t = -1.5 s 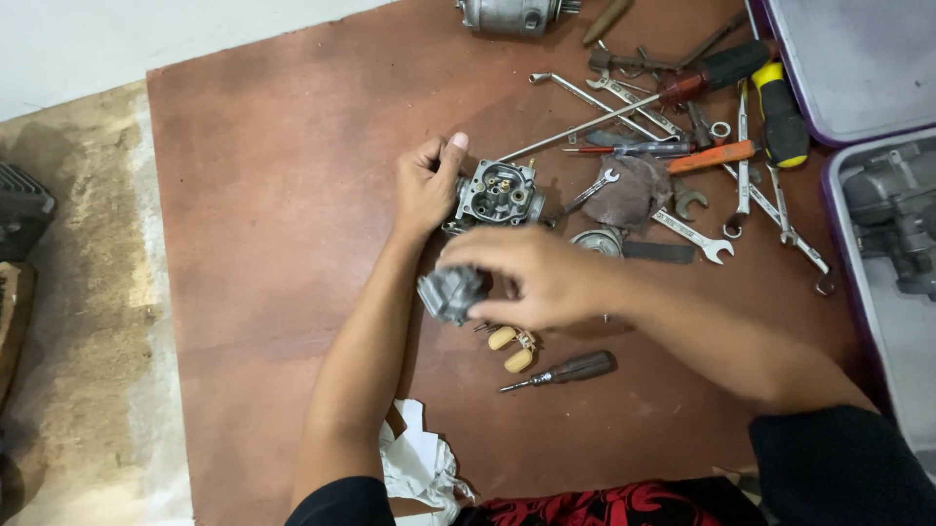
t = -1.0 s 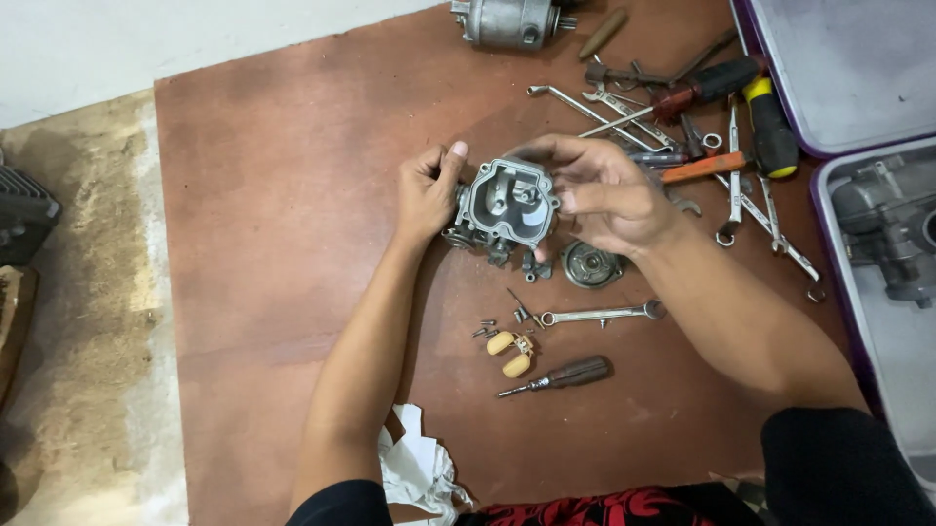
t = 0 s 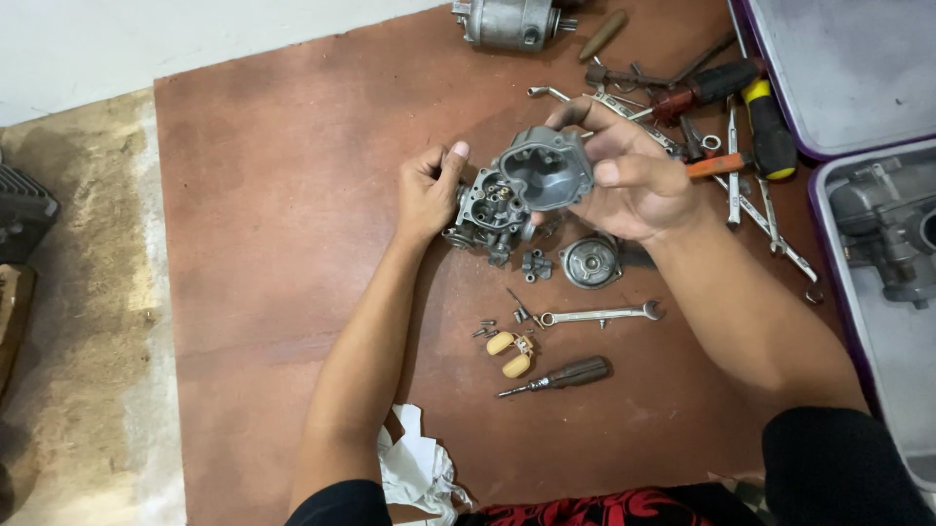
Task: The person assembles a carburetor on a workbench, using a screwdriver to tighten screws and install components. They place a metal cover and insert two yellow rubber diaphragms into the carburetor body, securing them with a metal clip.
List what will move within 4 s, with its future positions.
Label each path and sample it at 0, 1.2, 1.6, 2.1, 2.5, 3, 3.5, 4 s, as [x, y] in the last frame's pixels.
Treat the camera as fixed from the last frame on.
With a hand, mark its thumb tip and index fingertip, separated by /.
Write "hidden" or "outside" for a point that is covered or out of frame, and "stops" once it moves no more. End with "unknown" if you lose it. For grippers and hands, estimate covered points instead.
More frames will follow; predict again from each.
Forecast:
gray metal float bowl cover: [546, 169] [567, 139] [578, 148] [593, 199] [594, 208] [601, 164] [581, 174] [574, 169]
right hand: [601, 168]/[545, 117] [594, 164]/[560, 106] [590, 176]/[575, 120] [608, 221]/[546, 206] [611, 230]/[550, 196] [633, 179]/[609, 125] [609, 187]/[577, 129] [601, 186]/[571, 121]

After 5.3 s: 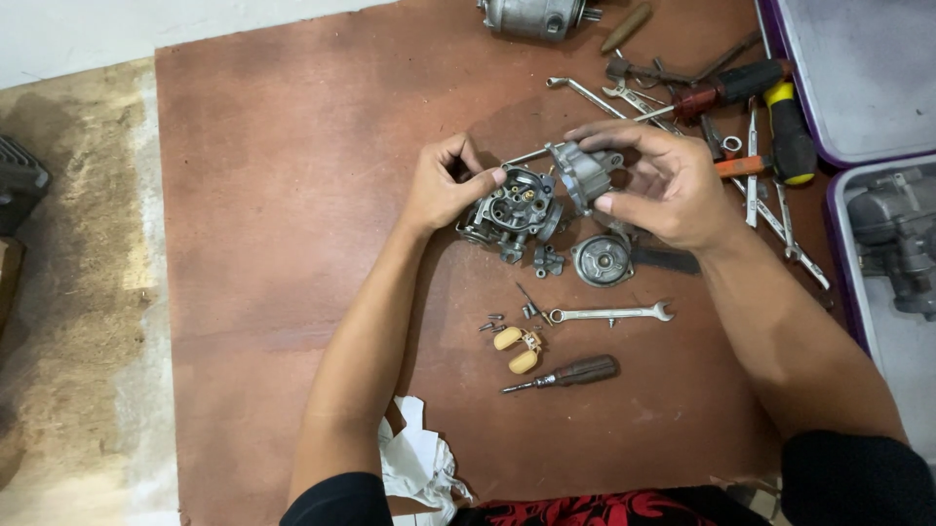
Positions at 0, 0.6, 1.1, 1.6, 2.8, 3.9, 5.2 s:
gray metal float bowl cover: [584, 175] [583, 176] [568, 185] [560, 275] hidden [583, 183] [549, 157]
left hand: [503, 176]/[482, 177] [504, 177]/[481, 179] [481, 152]/[479, 175] [480, 154]/[473, 178] [472, 150]/[473, 178] stops
right hand: [589, 206]/[581, 146] [587, 207]/[580, 149] [565, 214]/[567, 154] [577, 289]/[537, 247] [578, 307]/[514, 237] [605, 203]/[535, 165] [580, 180]/[549, 132]

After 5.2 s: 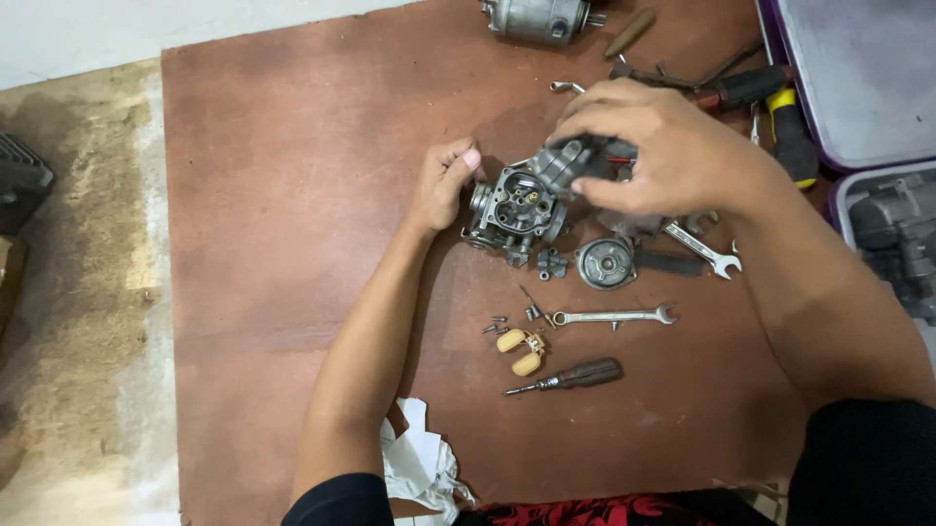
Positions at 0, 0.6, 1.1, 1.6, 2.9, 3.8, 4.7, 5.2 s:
gray metal float bowl cover: [563, 165] [539, 197] [629, 247] [627, 237] [641, 237] stops
yellow twin float with metal bracket: [522, 351] [522, 351] [522, 351] [522, 351] [520, 354] [513, 285] [542, 258] [616, 164]
metal carburetor body: [516, 209] [509, 219] [524, 209] [522, 213] [517, 220] [517, 215] [526, 227] [526, 227]
left hand: [477, 155]/[475, 183] [481, 155]/[479, 182] [481, 155]/[483, 181] [484, 157]/[494, 183] [481, 162]/[485, 193] [480, 158]/[485, 188] [452, 146]/[474, 157] [429, 137]/[464, 148]
right hand: [591, 188]/[561, 140] [570, 214]/[532, 185] [664, 261]/[633, 229] [636, 264]/[622, 217] [546, 373]/[510, 333] [530, 315]/[512, 255] [564, 286]/[537, 234] [664, 163]/[600, 173]

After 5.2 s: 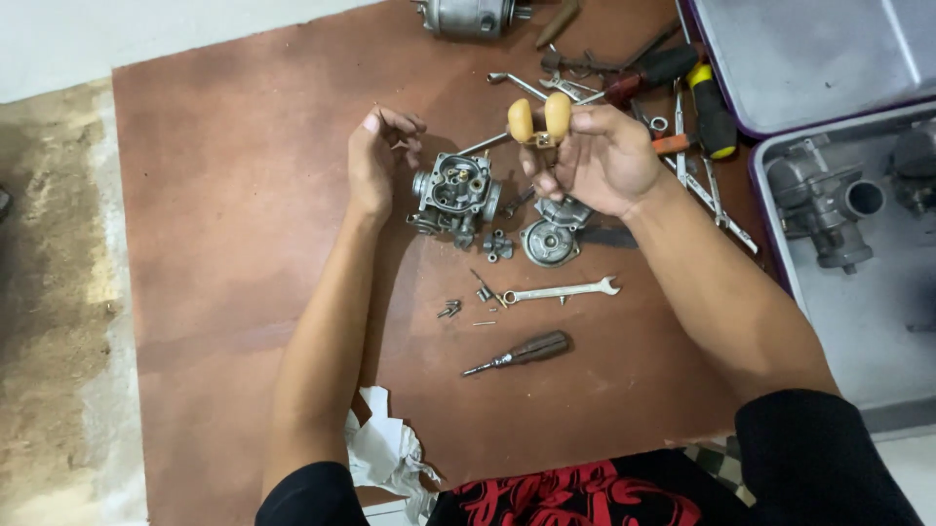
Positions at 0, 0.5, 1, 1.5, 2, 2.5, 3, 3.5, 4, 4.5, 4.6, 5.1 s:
yellow twin float with metal bracket: [540, 123] [549, 88] [522, 91] [520, 97] [523, 102] [514, 84] [526, 69] [532, 41] [531, 42] [541, 52] [541, 53] [551, 59]
left hand: [373, 119]/[408, 130] [538, 137]/[530, 34] [538, 119]/[532, 98] [529, 126]/[516, 114] [533, 134]/[521, 122] [527, 118]/[523, 104] [546, 117]/[532, 101] [563, 79]/[530, 84] [552, 85]/[521, 87] [537, 93]/[516, 98] [541, 95]/[517, 100] [577, 114]/[544, 112]
right hand: [582, 119]/[527, 133] [587, 87]/[536, 103] [554, 107]/[541, 119] [531, 127]/[530, 46] [540, 87]/[527, 69] [551, 101]/[529, 87] [552, 87]/[538, 88] [558, 56]/[557, 58] [565, 43]/[561, 57] [572, 65]/[559, 62] [575, 69]/[560, 66] [592, 70]/[576, 80]

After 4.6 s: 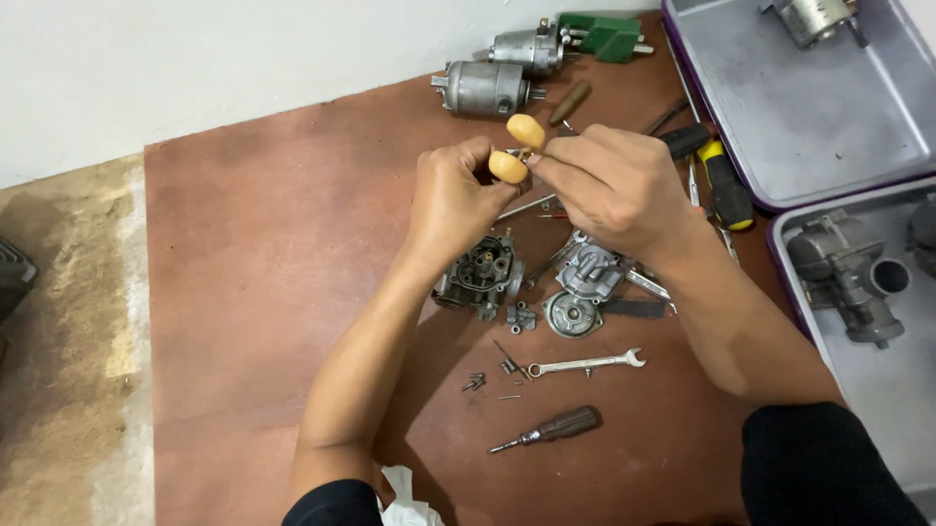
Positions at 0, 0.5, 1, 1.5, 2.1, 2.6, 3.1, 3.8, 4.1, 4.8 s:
yellow twin float with metal bracket: [519, 149] [527, 154] [529, 163] [547, 129] [542, 134] [545, 129] [541, 127] [536, 127] [541, 125] [542, 153]
left hand: [523, 179]/[502, 184] [554, 198]/[525, 196] [554, 212]/[523, 203] [549, 199]/[541, 158] [550, 186]/[535, 155] [550, 179]/[533, 155] [544, 177]/[530, 152] [538, 179]/[532, 152] [541, 180]/[534, 165] [521, 158]/[506, 116]
right hand: [545, 167]/[534, 163] [562, 165]/[550, 172] [570, 173]/[552, 180] [572, 158]/[566, 144] [559, 158]/[559, 156] [559, 156]/[559, 155] [560, 156]/[558, 148] [567, 156]/[573, 109] [548, 148]/[533, 122] [539, 176]/[551, 122]

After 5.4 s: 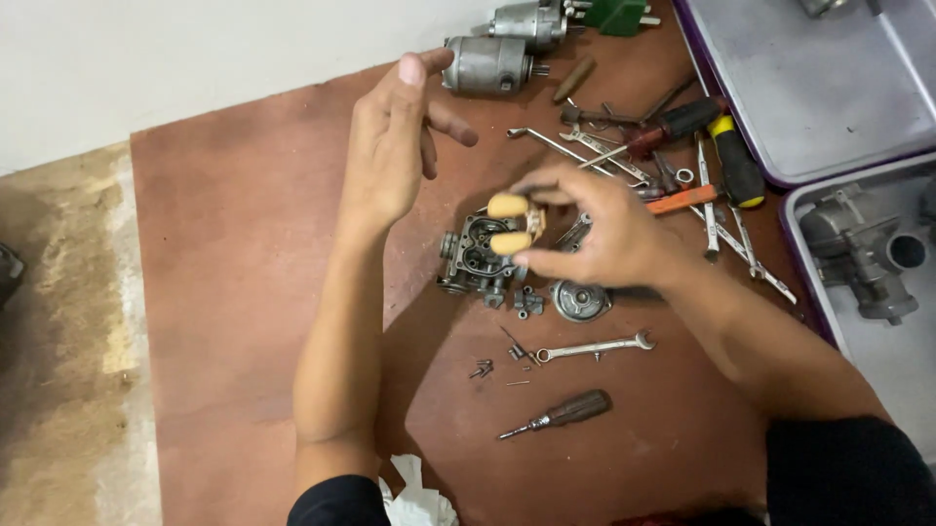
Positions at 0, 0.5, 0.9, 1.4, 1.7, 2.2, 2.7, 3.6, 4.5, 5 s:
yellow twin float with metal bracket: [515, 224] [501, 245] [500, 245] [498, 244] [496, 246] [496, 245] [496, 244] [498, 242] [513, 214] [509, 214]
left hand: [404, 72]/[447, 52] [406, 69]/[450, 55] [408, 68]/[451, 57] [418, 71]/[463, 66] [418, 70]/[461, 64] [419, 73]/[462, 68] [418, 72]/[462, 66] [521, 163]/[489, 147] [489, 254]/[516, 194] [486, 257]/[502, 195]
right hand: [521, 255]/[521, 189] [501, 283]/[504, 216] [502, 281]/[507, 216] [500, 278]/[505, 219] [500, 280]/[505, 221] [500, 281]/[503, 220] [500, 280]/[503, 219] [496, 273]/[503, 216] [527, 234]/[536, 196] [538, 229]/[539, 204]

